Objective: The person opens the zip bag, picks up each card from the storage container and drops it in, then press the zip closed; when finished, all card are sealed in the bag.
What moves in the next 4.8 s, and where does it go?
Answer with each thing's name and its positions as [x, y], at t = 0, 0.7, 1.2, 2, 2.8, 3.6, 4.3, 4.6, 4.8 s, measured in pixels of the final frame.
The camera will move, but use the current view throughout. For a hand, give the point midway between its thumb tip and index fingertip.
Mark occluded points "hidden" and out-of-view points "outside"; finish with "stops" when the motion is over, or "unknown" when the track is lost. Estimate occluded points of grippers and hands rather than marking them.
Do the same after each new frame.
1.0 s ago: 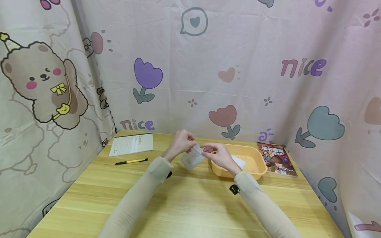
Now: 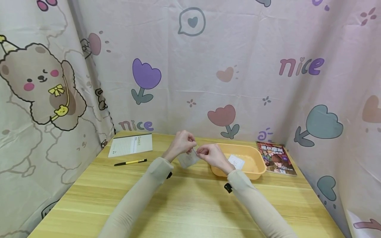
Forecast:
right hand: [193, 155] [193, 154] [198, 150] [216, 152] [234, 155] [235, 164] stops

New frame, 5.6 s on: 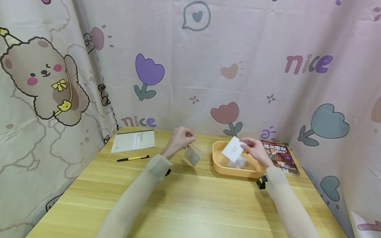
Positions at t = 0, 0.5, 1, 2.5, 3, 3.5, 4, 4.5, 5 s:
white paper card: [233, 149] [223, 145] [220, 142] [208, 142] [203, 146] [199, 150] [197, 152] [194, 155] [192, 156]
right hand: [239, 143] [229, 140] [226, 138] [213, 141] [206, 145] [201, 148] [200, 151] [198, 152] [195, 153]

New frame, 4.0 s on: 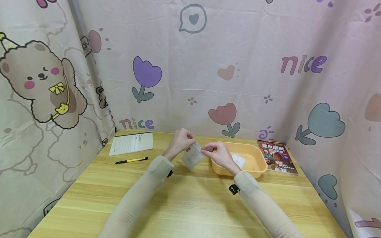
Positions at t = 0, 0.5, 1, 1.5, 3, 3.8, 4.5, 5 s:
right hand: [198, 152] [196, 152] [193, 154] [193, 153] [229, 154] [235, 162] [234, 162] [235, 152]

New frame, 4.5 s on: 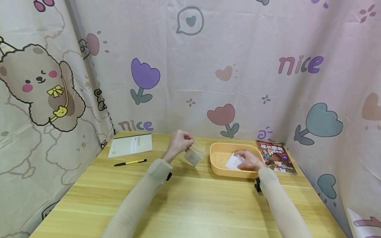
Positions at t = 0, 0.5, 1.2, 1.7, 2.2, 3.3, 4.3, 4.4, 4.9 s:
white paper card: [235, 161] [234, 157] [223, 145] [214, 135] [212, 137] [207, 143] [198, 151] [197, 152] [193, 155]
right hand: [233, 163] [234, 153] [228, 138] [220, 133] [217, 135] [211, 138] [203, 149] stops

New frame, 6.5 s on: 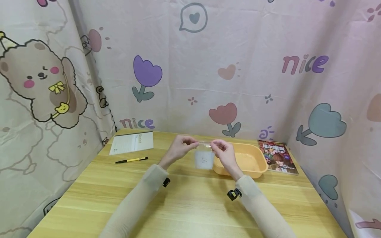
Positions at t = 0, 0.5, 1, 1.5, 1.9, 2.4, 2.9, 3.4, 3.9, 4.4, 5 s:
clear plastic zip bag: [204, 156] [201, 163] [202, 164] [202, 163] [204, 162] [204, 160] [205, 160] [205, 160] [196, 156] [190, 154] [186, 155]
white paper card: [204, 160] [200, 166] [201, 167] [201, 166] [204, 165] [204, 164] [205, 164] [205, 164] [196, 160] [190, 157] [186, 158]
left hand: [195, 145] [199, 151] [200, 153] [198, 152] [198, 151] [195, 149] [194, 149] [192, 147] [185, 142] [179, 140] [174, 141]
right hand: [207, 145] [201, 152] [200, 153] [202, 152] [204, 151] [207, 149] [210, 149] [209, 148] [201, 143] [195, 142] [190, 142]

